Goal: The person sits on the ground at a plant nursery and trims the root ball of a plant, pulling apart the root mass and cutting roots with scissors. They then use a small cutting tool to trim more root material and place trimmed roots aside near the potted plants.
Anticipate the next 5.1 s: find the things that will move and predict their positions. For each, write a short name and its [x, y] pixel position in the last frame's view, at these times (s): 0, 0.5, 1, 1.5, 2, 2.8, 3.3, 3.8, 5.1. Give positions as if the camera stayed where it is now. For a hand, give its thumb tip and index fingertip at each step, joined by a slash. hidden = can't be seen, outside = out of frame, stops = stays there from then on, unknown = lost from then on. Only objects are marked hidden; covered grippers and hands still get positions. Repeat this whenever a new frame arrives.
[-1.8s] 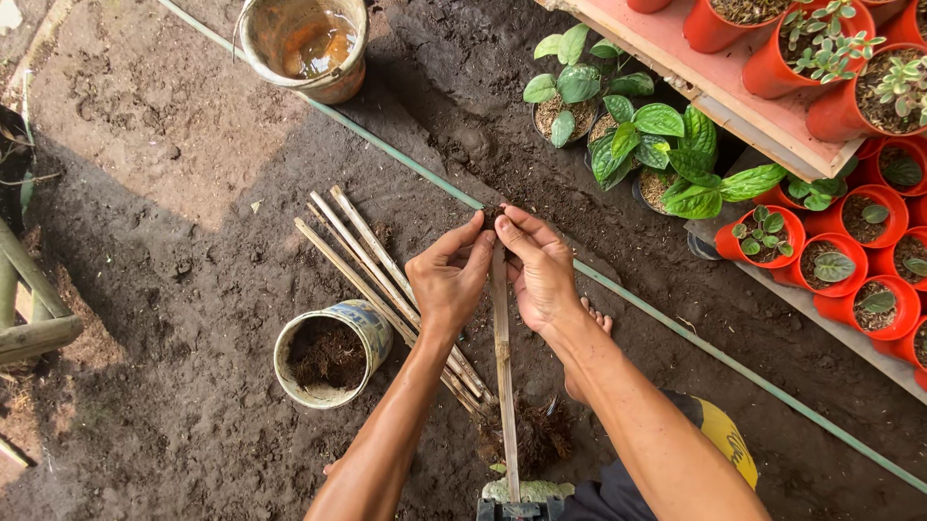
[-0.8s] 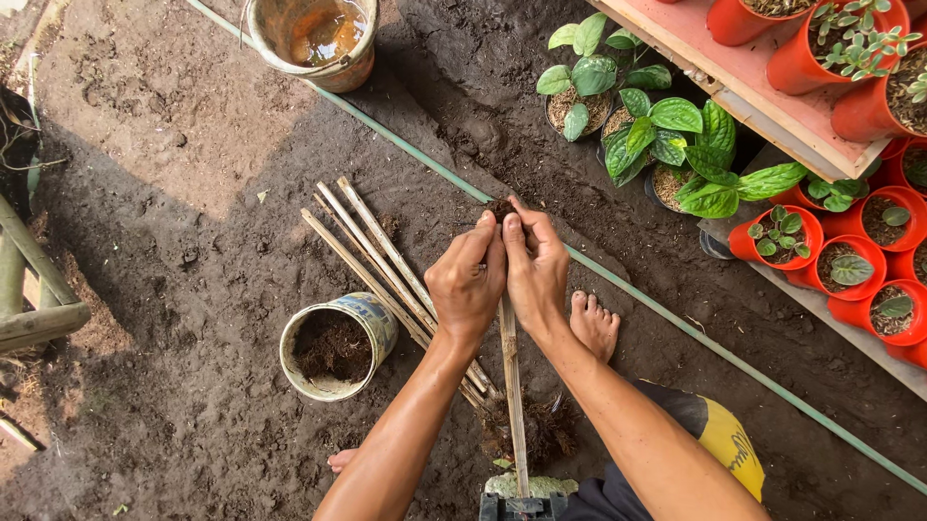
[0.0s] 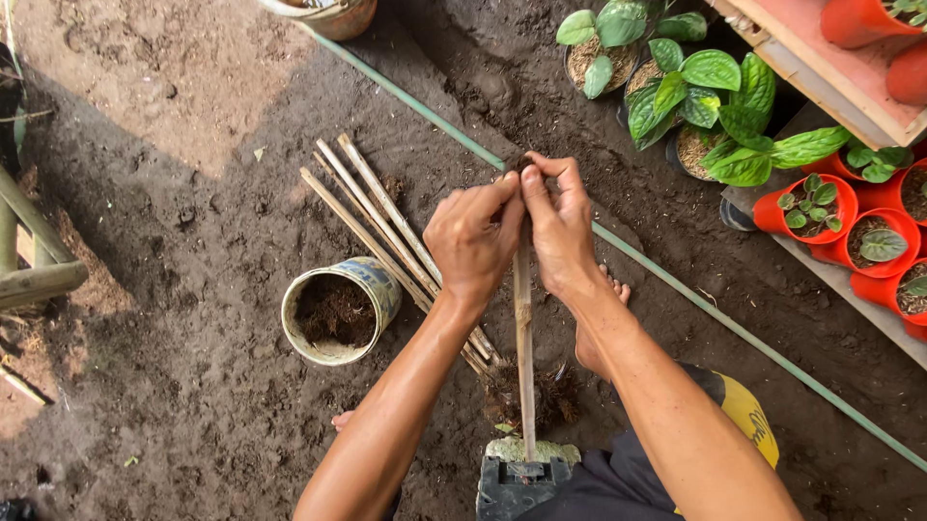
bamboo stake tipped with brown fiber: [520, 168] [563, 149] [553, 173] [566, 157] [491, 168] [479, 296] [550, 190] [549, 206] [636, 50]
dark thread spool with teal core: hidden [472, 293] [471, 291] [452, 250] [349, 261] [357, 347] [397, 261] [382, 340] outside
left hand: [519, 187]/[513, 181] [461, 212]/[465, 195] [484, 292]/[458, 286] [469, 253]/[454, 260] [374, 253]/[387, 223] [398, 263]/[437, 197] [427, 200]/[442, 119] [443, 211]/[492, 101] [567, 277]/[515, 292]
right hand: [528, 175]/[527, 165] [574, 149]/[579, 131] [565, 167]/[578, 152] [591, 151]/[602, 144] [525, 170]/outside [486, 298]/[450, 263] [579, 179]/[555, 161] [580, 189]/[510, 117] [661, 33]/outside

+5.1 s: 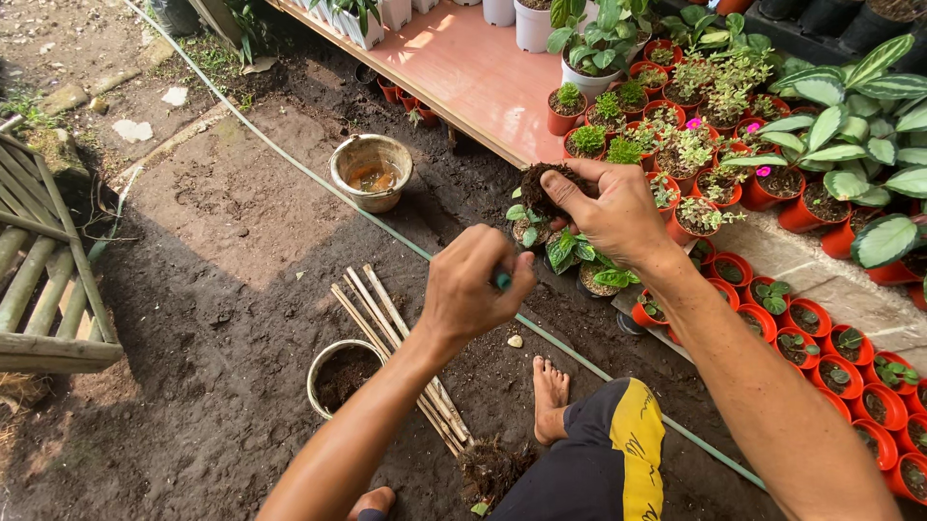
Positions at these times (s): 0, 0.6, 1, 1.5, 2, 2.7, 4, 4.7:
bamboo stake tipped with brown fiber: [542, 188] [508, 262] [505, 270] [544, 205] [548, 243] [539, 229] [547, 221] [524, 251]
dark thread spool with teal core: [501, 279] [465, 225] [449, 203] [461, 293] [511, 264] [470, 249] [516, 299] [480, 256]
left hand: [526, 260]/[506, 265] [493, 233]/[451, 225] [498, 242]/[446, 231] [503, 261]/[492, 300] [518, 227]/[500, 236] [508, 245]/[487, 264] [540, 305]/[519, 303] [509, 241]/[497, 263]
right hand: [547, 181]/[540, 176] [506, 258]/[495, 242] [509, 270]/[499, 250] [545, 201]/[538, 194] [523, 249]/[518, 237] [526, 243]/[527, 223] [540, 231]/[545, 211] [515, 265]/[528, 235]

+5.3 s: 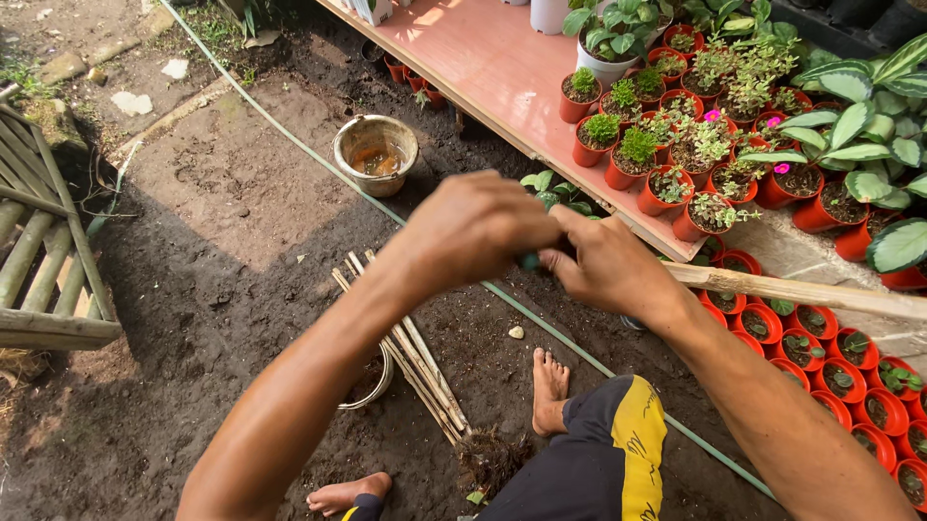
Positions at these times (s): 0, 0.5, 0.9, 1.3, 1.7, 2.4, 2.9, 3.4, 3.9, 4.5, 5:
bamboo stake tipped with brown fiber: [562, 249] [552, 225] [562, 214] [540, 236] [592, 195] [557, 237] [595, 207] [558, 238] [578, 225] [537, 264] [552, 241]
dark thread spool with teal core: [527, 259] [471, 283] [552, 342] [468, 183] [512, 268] [484, 172] [565, 275] [489, 169] [563, 293] [485, 257] [542, 328]
left hand: [549, 241]/[528, 243] [516, 266]/[493, 295] [550, 306]/[539, 310] [530, 197]/[472, 203] [550, 250]/[539, 276] [539, 199]/[495, 198] [580, 289]/[565, 272] [540, 192]/[501, 196] [565, 297]/[553, 284] [516, 246]/[496, 268] [553, 310]/[536, 318]
right hand: [541, 257]/[548, 225] [542, 236]/[538, 188] [556, 220]/[558, 189] [542, 248]/[537, 226] [581, 195]/[590, 173] [554, 244]/[554, 216] [584, 205]/[595, 182] [551, 245]/[550, 217] [564, 216]/[578, 200] [524, 292]/[533, 246] [544, 257]/[562, 226]

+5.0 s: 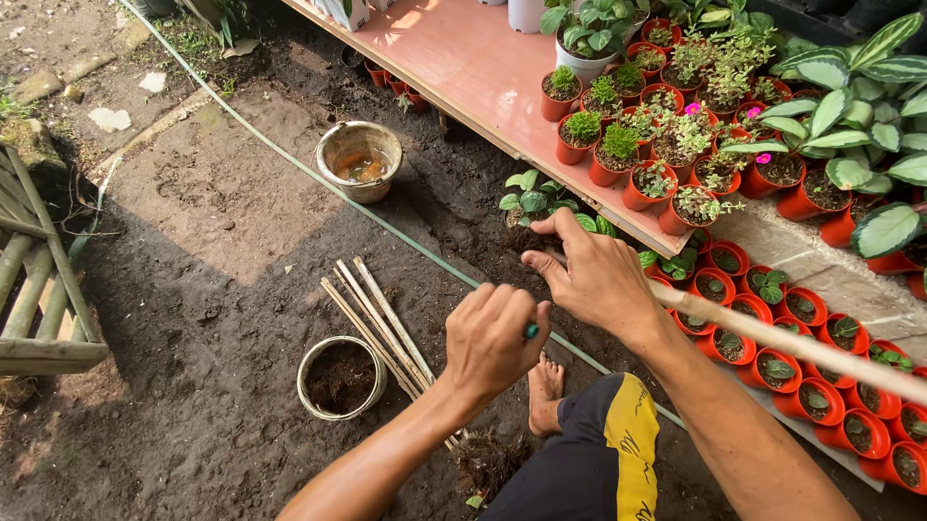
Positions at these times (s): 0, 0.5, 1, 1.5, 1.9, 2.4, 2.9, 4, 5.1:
bamboo stake tipped with brown fiber: [536, 243] [513, 268] [535, 242] [523, 252] [528, 208] [506, 236] [513, 203] [537, 214] [535, 226]
dark thread spool with teal core: [530, 331] [462, 220] [524, 334] [476, 251] [521, 306] [442, 176] [503, 280] [482, 281] hidden
left hand: [540, 312]/[523, 322] [504, 249]/[465, 241] [522, 300]/[514, 316] [511, 256]/[487, 265] [537, 301]/[522, 300] [481, 204]/[445, 202] [529, 272]/[518, 279] [502, 264]/[498, 287] [494, 231]/[493, 253]
right hand: [529, 259]/[545, 227] [528, 289]/[528, 260] [539, 257]/[548, 232] [528, 271]/[535, 232] [536, 229]/[544, 208] [517, 258]/[509, 217] [532, 228]/[533, 196] [555, 202]/[545, 205] [532, 243]/[537, 238]

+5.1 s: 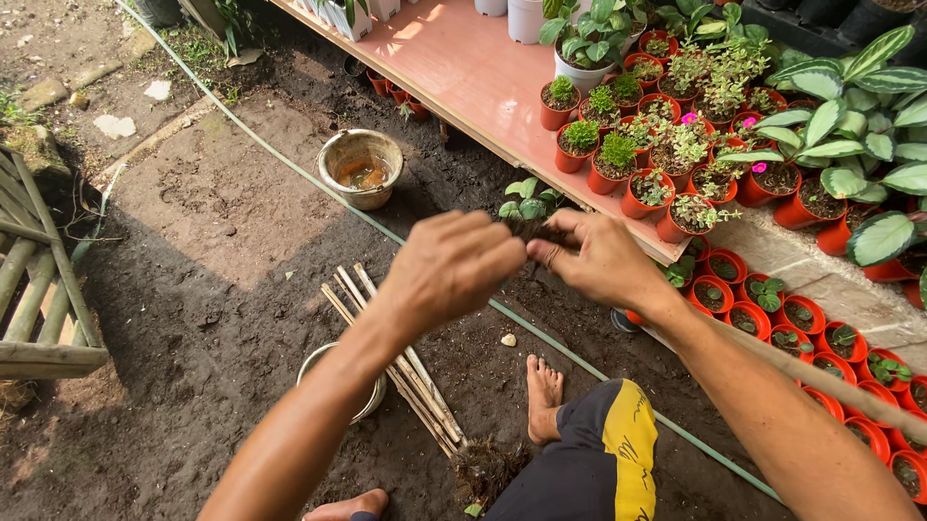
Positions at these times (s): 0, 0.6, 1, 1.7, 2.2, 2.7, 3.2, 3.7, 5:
bamboo stake tipped with brown fiber: [533, 233] [543, 227] [516, 271] [536, 257] [528, 257] [509, 290] [517, 263] [504, 271] [544, 290]
dark thread spool with teal core: hidden [473, 314] [483, 246] [526, 333] [478, 305] [490, 246] [465, 293] [453, 290] hidden
left hand: [493, 238]/[492, 260] [518, 297]/[490, 321] [489, 249]/[469, 243] [530, 288]/[507, 304] [523, 300]/[503, 319] [503, 282]/[475, 261] [500, 278]/[483, 306] [495, 276]/[473, 298] [525, 290]/[527, 289]
right hand: [530, 249]/[536, 245] [548, 242]/[552, 207] [524, 283]/[522, 268] [534, 271]/[537, 251] [532, 273]/[538, 239] [526, 310]/[533, 287] [525, 270]/[528, 254] [509, 287]/[517, 265] [519, 291]/[520, 281]

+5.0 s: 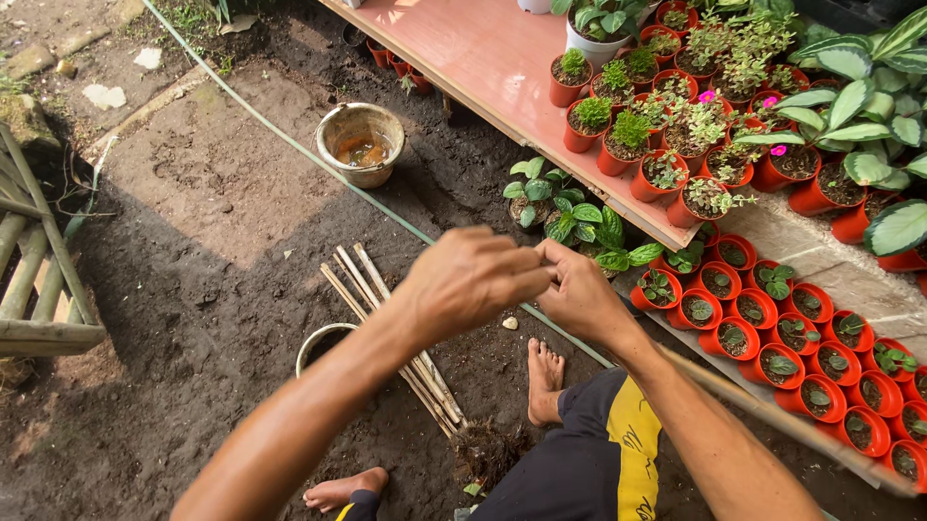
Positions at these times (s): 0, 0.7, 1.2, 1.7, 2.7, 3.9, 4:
bamboo stake tipped with brown fiber: [550, 275] [545, 250] [506, 294] [548, 270] [507, 287] stops
dark thread spool with teal core: hidden [495, 307] [472, 230] [524, 325] [459, 257] [466, 293] [457, 290]
left hand: [532, 276]/[534, 275] [527, 293]/[502, 312] [508, 258]/[469, 250] [531, 293]/[518, 293] [502, 263]/[471, 274] [492, 290]/[486, 297] [483, 282]/[474, 297]
right hand: [524, 276]/[526, 265] [556, 252]/[555, 246] [529, 302]/[529, 298] [534, 268]/[535, 266] [527, 295]/[523, 292] [522, 288]/[514, 285] [516, 287]/[513, 277]

